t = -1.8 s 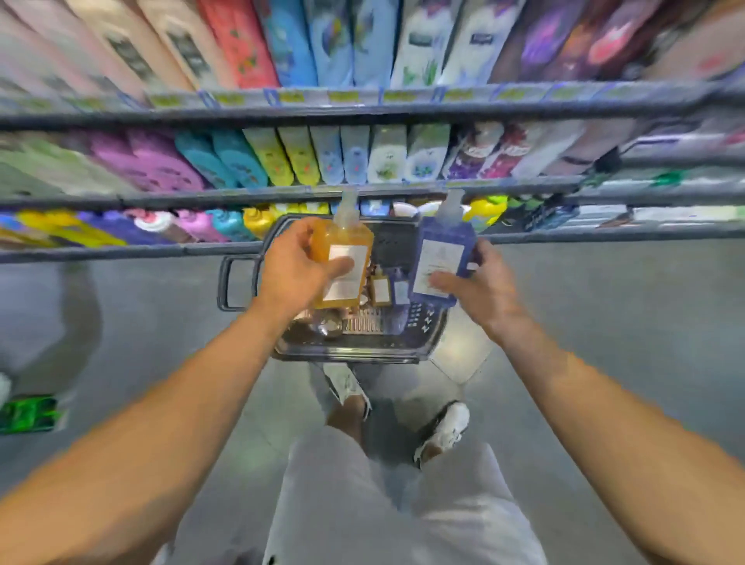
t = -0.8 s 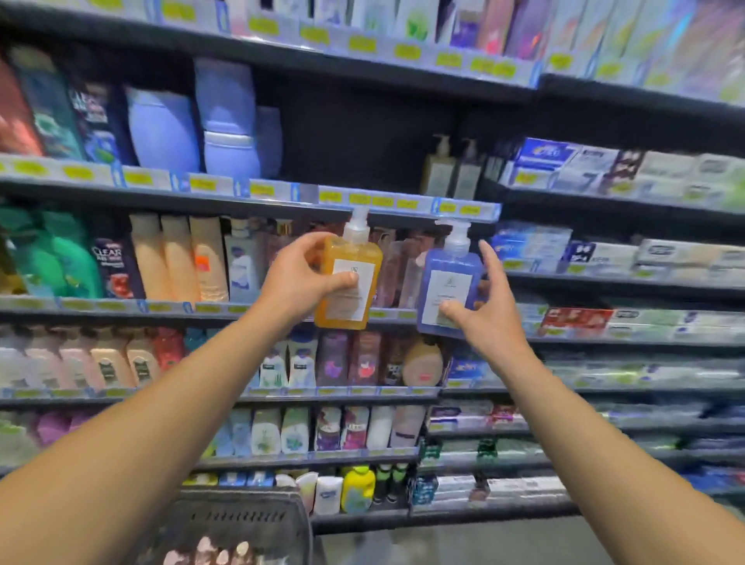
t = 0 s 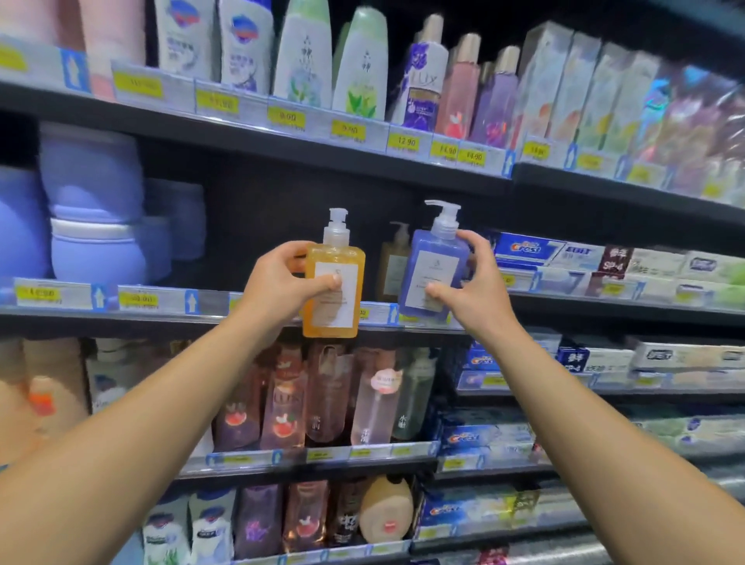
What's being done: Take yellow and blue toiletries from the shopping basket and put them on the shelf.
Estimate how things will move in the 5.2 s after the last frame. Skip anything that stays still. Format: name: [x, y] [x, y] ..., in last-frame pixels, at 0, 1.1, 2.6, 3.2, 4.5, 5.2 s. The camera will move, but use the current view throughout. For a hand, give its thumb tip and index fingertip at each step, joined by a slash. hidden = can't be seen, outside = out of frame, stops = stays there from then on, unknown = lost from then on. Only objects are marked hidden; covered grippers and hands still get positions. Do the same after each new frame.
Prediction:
yellow pump bottle: [333, 288] [362, 285] [363, 285] [404, 258] [406, 275] [404, 274]
blue pump bottle: [433, 273] [416, 281] [430, 273] [440, 276] stops
left hand: [339, 279]/[325, 248] [369, 274]/[355, 253] [368, 273]/[354, 249] [413, 260]/[395, 225] [406, 274]/[410, 250] [377, 330]/[378, 294]
right hand: [426, 288]/[453, 237] [412, 280]/[429, 249] [432, 277]/[440, 255] [429, 325]/[434, 305] [426, 338]/[432, 304] [418, 369]/[436, 322]

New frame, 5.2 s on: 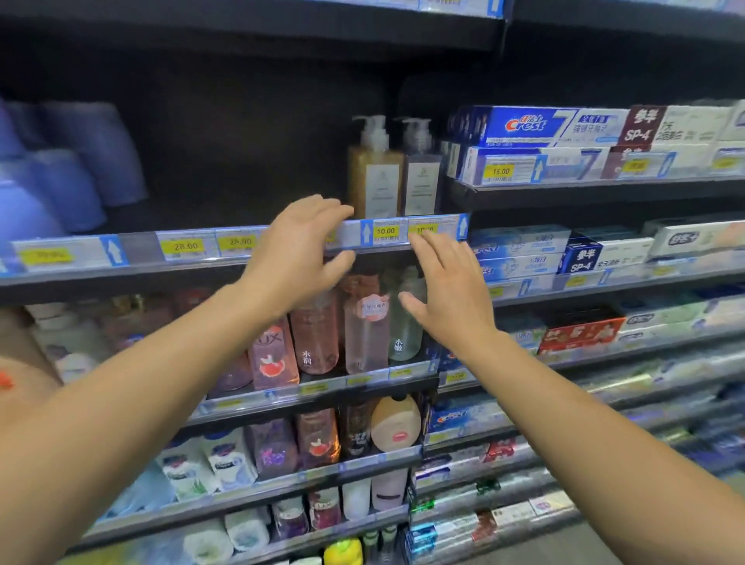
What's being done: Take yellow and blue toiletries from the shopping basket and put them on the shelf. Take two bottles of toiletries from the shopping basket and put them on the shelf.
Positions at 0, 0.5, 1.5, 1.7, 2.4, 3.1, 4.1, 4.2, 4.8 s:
left hand: [345, 254]/[341, 210] [296, 543]/[286, 470] outside outside outside outside outside outside outside
right hand: [403, 292]/[418, 235] [374, 509]/[376, 429] outside outside outside outside outside outside outside

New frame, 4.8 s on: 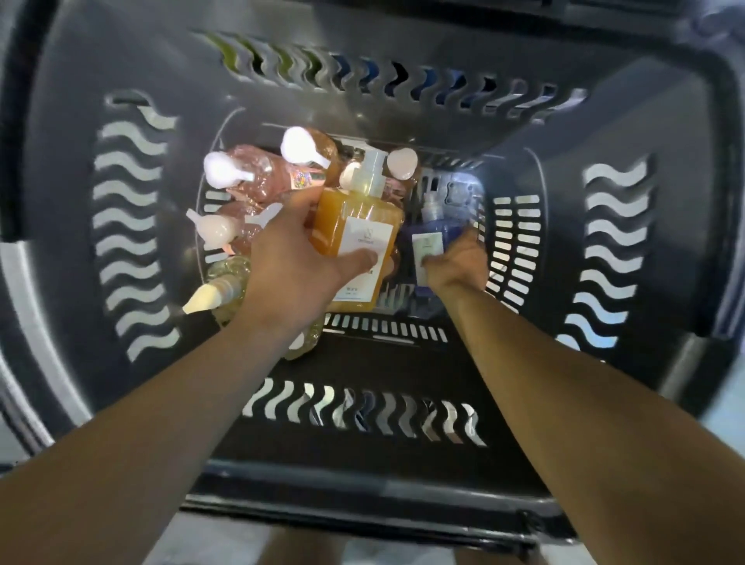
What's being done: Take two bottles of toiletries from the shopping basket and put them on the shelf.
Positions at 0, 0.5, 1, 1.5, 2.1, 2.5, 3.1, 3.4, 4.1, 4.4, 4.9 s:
blue pump bottle: [434, 252] [672, 355] hidden hidden hidden hidden hidden hidden hidden hidden hidden
right hand: [429, 260]/[457, 237] outside unknown

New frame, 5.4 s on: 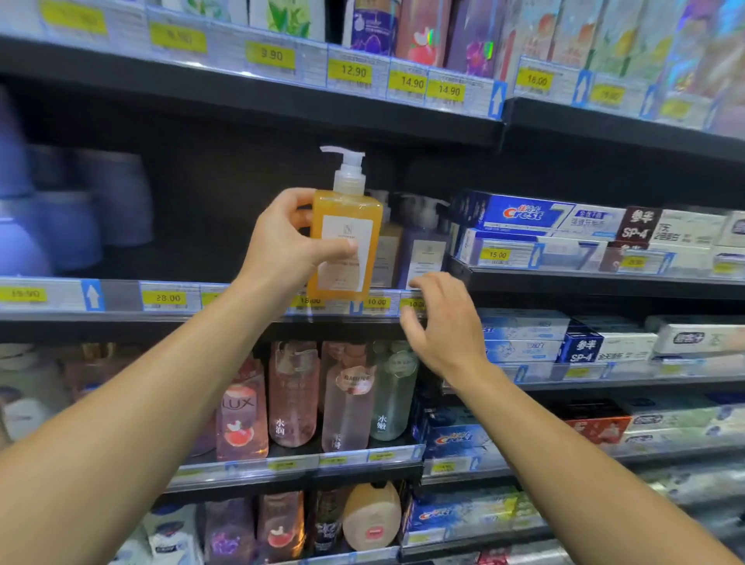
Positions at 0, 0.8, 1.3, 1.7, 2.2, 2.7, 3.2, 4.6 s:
yellow pump bottle: [345, 243] [372, 255] [377, 257] [379, 257] stops
left hand: [354, 245]/[329, 201] [382, 251]/[359, 213] [380, 259]/[388, 224] [380, 258]/[388, 228] [367, 282]/[368, 243] [277, 503]/[271, 439] outside outside
right hand: [408, 306]/[414, 285] [414, 323]/[414, 288] [413, 325]/[413, 286] [412, 325]/[413, 287] [412, 338]/[422, 292] [378, 498]/[388, 422] outside outside

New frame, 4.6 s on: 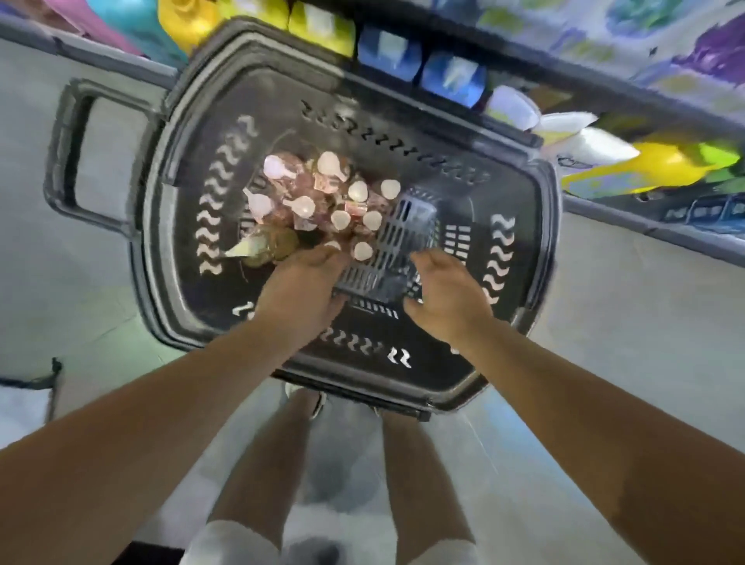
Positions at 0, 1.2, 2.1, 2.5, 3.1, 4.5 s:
clear peach bottle with white cap: [333, 252] [345, 273] hidden hidden hidden hidden
right hand: [405, 295]/[414, 251] [378, 236]/[374, 223] unknown

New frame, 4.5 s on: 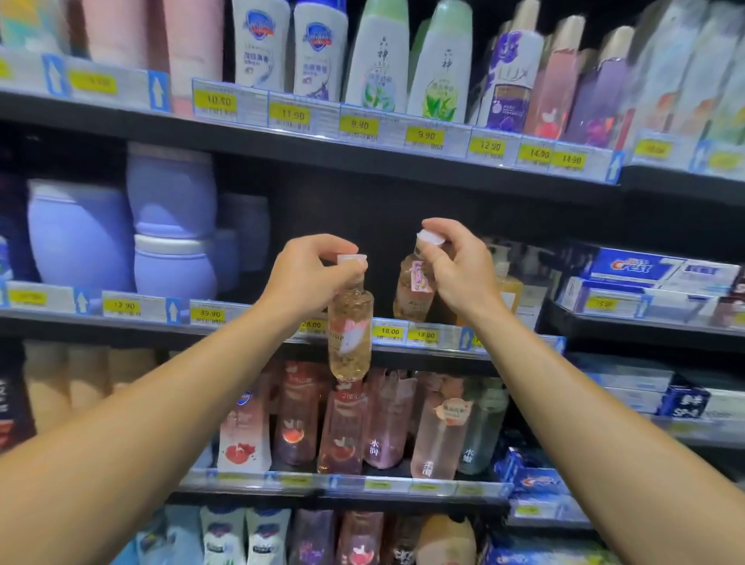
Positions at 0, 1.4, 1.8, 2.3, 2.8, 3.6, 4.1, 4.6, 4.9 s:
clear peach bottle with white cap: [349, 324] [346, 331] [345, 330] [387, 341] [388, 340] [377, 334] [389, 289] [436, 289] [442, 290]
clear peach bottle with shiny sticker: [416, 283] [429, 287] [429, 286] [434, 287] [434, 287] [427, 287] [455, 266] stops
left hand: [362, 256]/[358, 247] [364, 258]/[362, 253] [363, 259]/[361, 252] [406, 272]/[403, 266] [405, 269]/[402, 266] [390, 263]/[387, 261] [402, 220]/[397, 214] [452, 237]/[440, 223] [455, 266]/[448, 232]
right hand: [426, 242]/[421, 224] [425, 288]/[444, 247] [425, 290]/[453, 239] [474, 306]/[506, 275] [460, 291]/[488, 259] [442, 287]/[447, 271] [437, 292]/[462, 246] [457, 353]/[488, 294] [457, 353]/[483, 298]

